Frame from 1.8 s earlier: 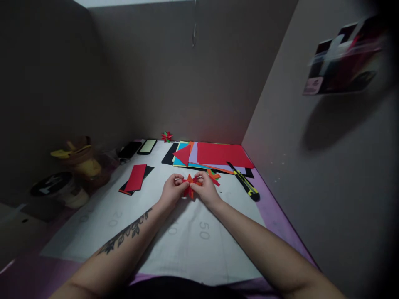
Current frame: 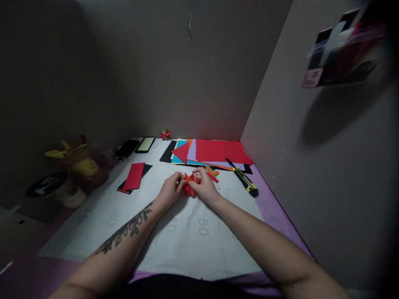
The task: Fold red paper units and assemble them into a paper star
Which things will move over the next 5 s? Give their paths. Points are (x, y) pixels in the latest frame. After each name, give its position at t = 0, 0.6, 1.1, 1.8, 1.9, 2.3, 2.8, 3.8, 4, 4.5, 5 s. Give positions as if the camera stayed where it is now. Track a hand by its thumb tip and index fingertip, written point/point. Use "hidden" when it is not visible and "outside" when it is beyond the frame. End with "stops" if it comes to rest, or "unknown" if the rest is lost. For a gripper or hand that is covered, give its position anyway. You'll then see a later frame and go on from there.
folded red paper unit: hidden (188, 189) (188, 192) (182, 196) (183, 196) (184, 185) (184, 186) (183, 186) (183, 186) hidden hidden
left hand: (185, 181)/(185, 183) (185, 183)/(187, 181) (183, 181)/(184, 182) (180, 193)/(179, 192) (180, 192)/(177, 193) (181, 182)/(181, 182) (183, 182)/(180, 183) (183, 178)/(181, 178) stops

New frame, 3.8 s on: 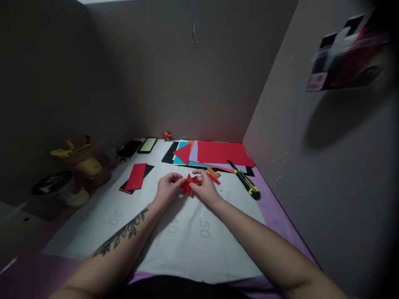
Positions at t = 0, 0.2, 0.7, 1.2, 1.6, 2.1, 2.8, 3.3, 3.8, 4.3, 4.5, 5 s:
left hand: (184, 179)/(182, 179) (184, 179)/(182, 179) (186, 180)/(182, 177) (187, 179)/(183, 177) (187, 182)/(188, 173) (185, 183)/(186, 183) (185, 183)/(186, 183) (182, 181)/(183, 181) (184, 182)/(187, 180) (184, 182)/(185, 184) (183, 181)/(184, 186) (188, 181)/(185, 183)

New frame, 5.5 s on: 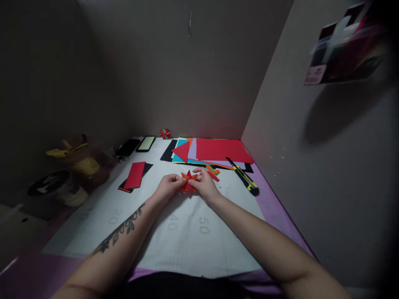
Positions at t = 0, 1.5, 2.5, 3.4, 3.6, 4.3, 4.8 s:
left hand: (187, 178)/(182, 184) (184, 186)/(191, 183) (187, 179)/(186, 182) (187, 182)/(189, 182) (187, 182)/(189, 184) (187, 179)/(188, 180) (188, 180)/(188, 179)

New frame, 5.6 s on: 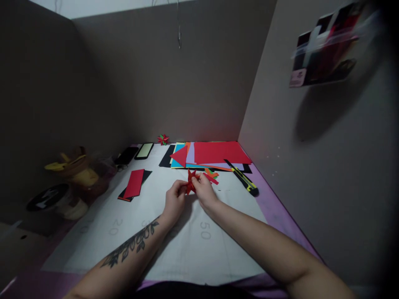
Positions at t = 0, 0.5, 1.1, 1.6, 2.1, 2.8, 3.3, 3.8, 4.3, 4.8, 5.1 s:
red and orange paper star: (191, 181) (187, 181) (185, 185) (185, 186) (186, 185) (188, 185) (188, 185) (188, 182) (182, 182) (186, 185) (184, 187)
left hand: (186, 188)/(189, 186) (185, 182)/(180, 179) (183, 184)/(179, 177) (186, 190)/(181, 178) (184, 184)/(180, 181) (187, 186)/(183, 179) (187, 186)/(183, 178) (182, 181)/(181, 177) (181, 181)/(178, 177) (178, 183)/(178, 176) (184, 185)/(179, 177)
right hand: (192, 177)/(192, 177) (190, 180)/(190, 178) (188, 188)/(187, 185) (186, 185)/(189, 185) (188, 184)/(191, 187) (188, 182)/(192, 183) (187, 185)/(187, 184) (189, 184)/(188, 183) (194, 179)/(191, 172) (190, 185)/(188, 179) (190, 184)/(188, 179)

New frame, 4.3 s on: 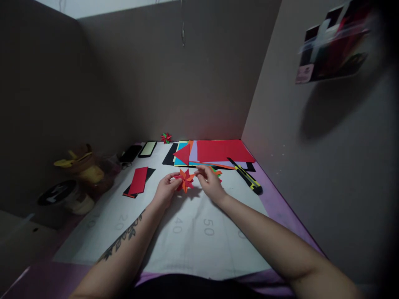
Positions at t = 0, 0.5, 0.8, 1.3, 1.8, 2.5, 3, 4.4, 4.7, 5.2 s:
right hand: (197, 177)/(194, 170) (193, 182)/(191, 177) (193, 181)/(191, 177) (195, 188)/(187, 179) (193, 183)/(191, 180) (193, 184)/(192, 184) (191, 182)/(192, 177) (193, 184)/(191, 180) stops

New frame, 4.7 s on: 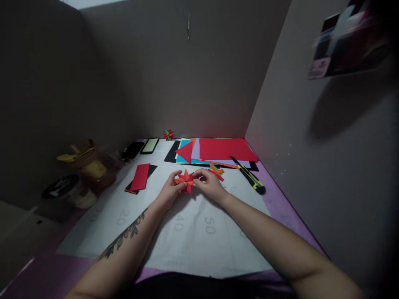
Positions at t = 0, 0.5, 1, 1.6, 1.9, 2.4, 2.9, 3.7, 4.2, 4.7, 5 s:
left hand: (188, 183)/(183, 171) (189, 183)/(183, 171) (188, 183)/(183, 172) (188, 183)/(183, 171) (189, 183)/(184, 170) (188, 185)/(185, 170) (189, 186)/(186, 172) (188, 189)/(188, 174) (189, 192)/(190, 174) (190, 184)/(185, 172) (188, 182)/(184, 176)
right hand: (196, 180)/(193, 177) (196, 179)/(193, 178) (197, 181)/(193, 182) (194, 181)/(194, 182) (193, 182)/(194, 181) (193, 182)/(195, 181) (192, 183)/(196, 182) (191, 186)/(194, 183) (194, 190)/(193, 182) (194, 183)/(193, 176) (194, 181)/(190, 172)

